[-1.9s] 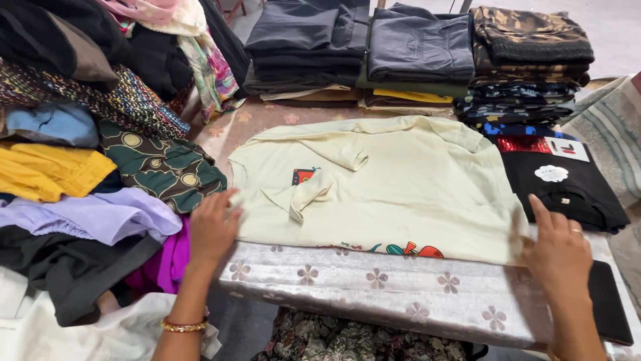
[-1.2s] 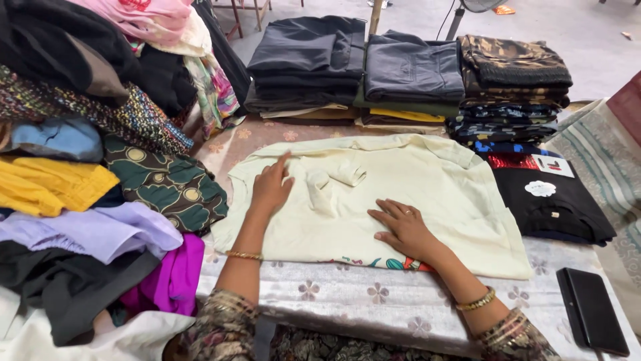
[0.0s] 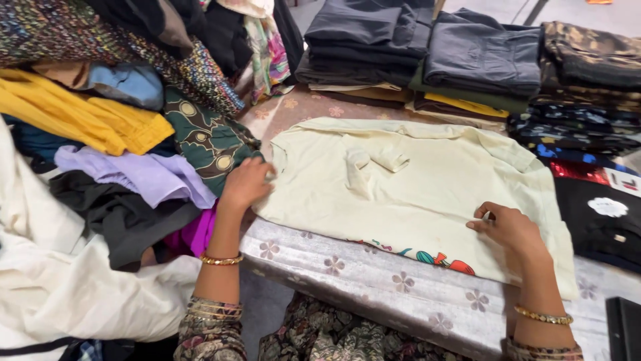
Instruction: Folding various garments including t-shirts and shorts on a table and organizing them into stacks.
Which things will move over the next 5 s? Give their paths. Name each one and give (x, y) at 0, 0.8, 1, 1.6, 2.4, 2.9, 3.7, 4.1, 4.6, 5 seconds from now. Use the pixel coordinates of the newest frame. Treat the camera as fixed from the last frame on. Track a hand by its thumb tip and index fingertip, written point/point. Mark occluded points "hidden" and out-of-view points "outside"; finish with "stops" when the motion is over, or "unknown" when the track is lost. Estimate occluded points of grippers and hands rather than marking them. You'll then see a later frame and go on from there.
left hand: (276, 189)/(278, 176) (335, 155)/(335, 149) (333, 150)/(332, 143) (330, 169)/(335, 164) (330, 199)/(331, 198) (359, 180)/(367, 168) (367, 119)/(366, 117) (320, 96)/(314, 91) (291, 168)/(304, 159) (300, 139)/(275, 112)
right hand: (470, 225)/(483, 219) (447, 204)/(446, 194) (400, 191)/(395, 181) (403, 180)/(399, 170) (409, 186)/(396, 173) (438, 174)/(442, 155) (498, 161)/(512, 150) (538, 153)/(558, 137) (561, 212)/(550, 203) (535, 177)/(542, 163)

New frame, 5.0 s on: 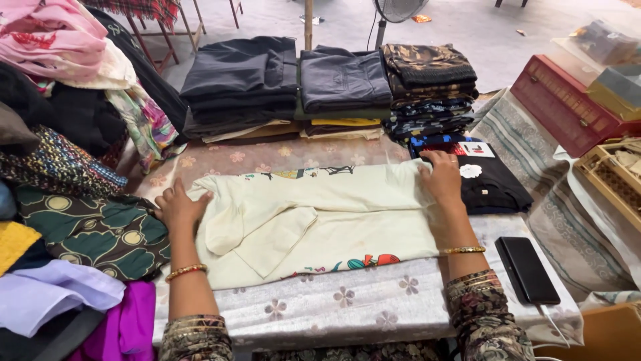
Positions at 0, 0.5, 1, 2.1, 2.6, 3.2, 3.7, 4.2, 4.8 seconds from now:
cream printed t-shirt: (316, 219) (310, 215) (296, 210) (286, 215) (289, 212) (297, 207) (294, 210) (305, 208) (304, 210)
left hand: (211, 196)/(176, 177) (195, 180)/(181, 172) (259, 192)/(254, 176) (385, 182)/(389, 164) (391, 168)/(392, 152) (340, 205)/(350, 189) (232, 194)/(239, 180) (227, 206)/(222, 190) (226, 220)/(242, 198)
right hand: (420, 168)/(421, 155) (409, 172)/(406, 162) (394, 155)/(407, 141) (405, 150)/(403, 155) (387, 163)/(383, 153) (402, 148)/(400, 140) (379, 194)/(368, 187) (261, 247)/(241, 234) (266, 234)/(258, 227)

